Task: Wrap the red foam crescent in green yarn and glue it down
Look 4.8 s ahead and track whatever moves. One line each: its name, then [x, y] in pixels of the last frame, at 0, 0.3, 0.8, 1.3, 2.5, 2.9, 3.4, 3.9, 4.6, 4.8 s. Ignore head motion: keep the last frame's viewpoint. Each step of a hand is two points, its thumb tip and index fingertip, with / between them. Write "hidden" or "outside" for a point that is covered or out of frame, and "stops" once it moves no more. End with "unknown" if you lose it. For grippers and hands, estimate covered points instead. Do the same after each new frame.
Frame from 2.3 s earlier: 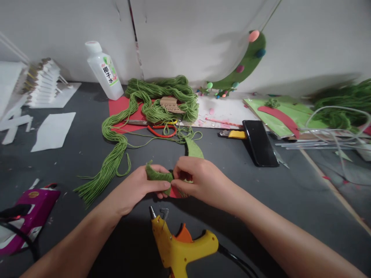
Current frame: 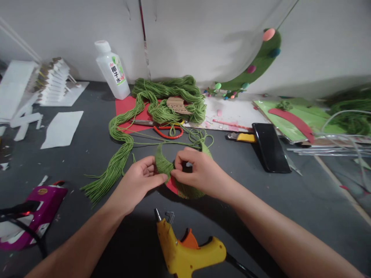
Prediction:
red foam crescent wrapped in green yarn: [185, 188] [186, 190] [187, 190] [184, 193] [186, 191] [186, 192] [184, 191] [185, 179] [185, 187] [183, 186]
yellow hot glue gun: [183, 253] [183, 253] [183, 253] [183, 253] [183, 253] [183, 253] [183, 253] [174, 250] [237, 199] [233, 198]
left hand: [171, 177]/[172, 164] [171, 177]/[174, 164] [172, 184]/[176, 167] [170, 181]/[167, 183] [169, 184]/[166, 183] [168, 185]/[168, 181] [170, 177]/[167, 179] [167, 171]/[162, 174] [172, 181]/[170, 187] [173, 181]/[170, 187]
right hand: [175, 171]/[182, 174] [175, 171]/[182, 175] [175, 170]/[182, 174] [173, 175]/[180, 178] [175, 170]/[178, 172] [175, 171]/[176, 175] [173, 168]/[176, 172] [193, 261]/[184, 248] [224, 209]/[222, 209] [222, 207]/[223, 214]

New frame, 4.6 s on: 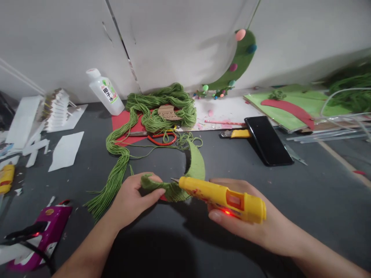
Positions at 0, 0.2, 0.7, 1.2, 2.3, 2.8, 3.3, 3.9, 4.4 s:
red foam crescent wrapped in green yarn: [176, 192] [174, 192] [173, 194] [173, 194] [172, 194] [173, 194] [176, 196] [172, 208] [178, 209]
yellow hot glue gun: [223, 198] [220, 198] [217, 199] [218, 200] [218, 203] [217, 201] [216, 196] [184, 180] [192, 165]
left hand: [163, 188]/[162, 194] [164, 187]/[162, 194] [163, 188]/[162, 194] [162, 188]/[162, 193] [162, 188]/[162, 192] [163, 188]/[163, 193] [163, 192]/[165, 201] [164, 195]/[160, 201] [166, 199]/[166, 203]
right hand: [208, 210]/[209, 211] [206, 209]/[211, 216] [203, 211]/[213, 221] [205, 211]/[209, 220] [205, 213]/[204, 219] [205, 212]/[208, 218] [206, 206]/[207, 204] [172, 195]/[175, 188] [178, 187]/[179, 181]

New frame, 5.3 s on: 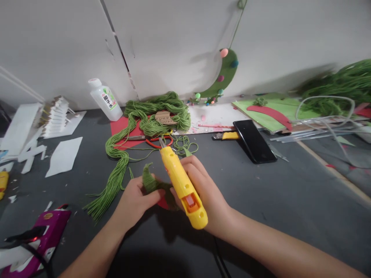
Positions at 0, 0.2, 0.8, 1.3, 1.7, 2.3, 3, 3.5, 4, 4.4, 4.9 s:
red foam crescent wrapped in green yarn: [169, 198] [169, 199] [173, 201] [178, 192] [174, 190] [171, 192] [186, 211] [203, 248] [193, 237] [181, 271] [173, 263]
yellow hot glue gun: [183, 187] [181, 187] [183, 172] [205, 157] [193, 177] [189, 181] [198, 175] [233, 191] [236, 190] [237, 196] [237, 196]
left hand: [165, 192]/[163, 192] [165, 193]/[165, 193] [165, 194]/[164, 200] [164, 188]/[162, 192] [167, 183]/[165, 177] [161, 178]/[155, 187] [165, 172]/[166, 190] [180, 200]/[178, 200] outside/[195, 222] outside/[184, 262] outside/[178, 255]
right hand: [173, 192]/[175, 185] [171, 192]/[173, 187] [171, 188]/[173, 183] [184, 172]/[188, 168] [183, 187]/[181, 182] [185, 190]/[182, 185] [206, 192]/[204, 186] [236, 210]/[235, 205] [258, 205]/[238, 186] [136, 170]/[140, 137] [136, 170]/[140, 153]

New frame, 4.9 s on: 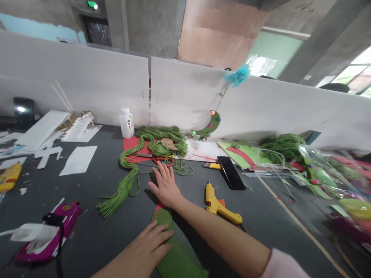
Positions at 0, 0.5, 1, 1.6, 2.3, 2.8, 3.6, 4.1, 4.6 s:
red foam crescent wrapped in green yarn: [173, 251] [163, 247] [165, 246] [166, 243] [162, 229] [155, 224] [171, 213] [167, 208] [167, 208]
loose green yarn strand: [183, 167] [183, 167] [183, 167] [183, 167] [183, 167] [183, 167] [183, 167] [182, 165] [196, 122]
left hand: [167, 276]/[176, 247] [135, 218]/[138, 226] [164, 197]/[162, 192] [181, 199]/[177, 204] [180, 198]/[176, 195] [173, 192]/[171, 189] [165, 197]/[169, 191] [141, 169]/[141, 166] [129, 169]/[133, 170]
right hand: [150, 178]/[153, 165] [166, 173]/[167, 168] [175, 195]/[174, 188] [177, 189]/[178, 197] [180, 186]/[179, 190] [179, 180]/[179, 182] [183, 178]/[185, 183] [147, 169]/[146, 171] [204, 108]/[206, 109]

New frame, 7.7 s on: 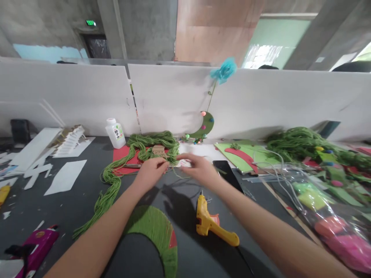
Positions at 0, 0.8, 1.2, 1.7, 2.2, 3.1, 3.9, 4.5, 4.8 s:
red foam crescent wrapped in green yarn: [158, 228] [158, 228] [158, 228] [158, 228] [158, 228] [150, 218] [156, 222] [152, 217] [152, 215]
loose green yarn strand: [175, 168] [254, 117] [162, 173] [168, 135] [169, 207] [167, 220] stops
left hand: [169, 165]/[167, 166] [162, 161]/[161, 158] [160, 174]/[162, 178] [146, 156]/[147, 142] [157, 193]/[155, 197] outside/[156, 270] outside outside outside

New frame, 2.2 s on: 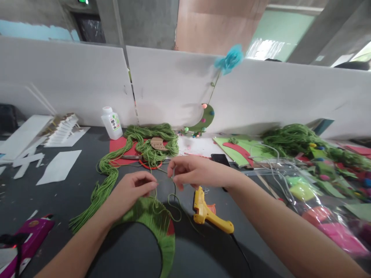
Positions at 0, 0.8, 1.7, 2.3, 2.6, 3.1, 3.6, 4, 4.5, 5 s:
red foam crescent wrapped in green yarn: [155, 219] [146, 210] [150, 214] [146, 210] [146, 208] [147, 206] [147, 205] [148, 209] stops
loose green yarn strand: [169, 197] [166, 209] stops
left hand: [157, 183]/[155, 187] [130, 276]/[154, 255] outside [125, 275]/outside [124, 268]/outside [126, 262]/outside [122, 255]/outside outside outside/[124, 272] outside/[136, 266]

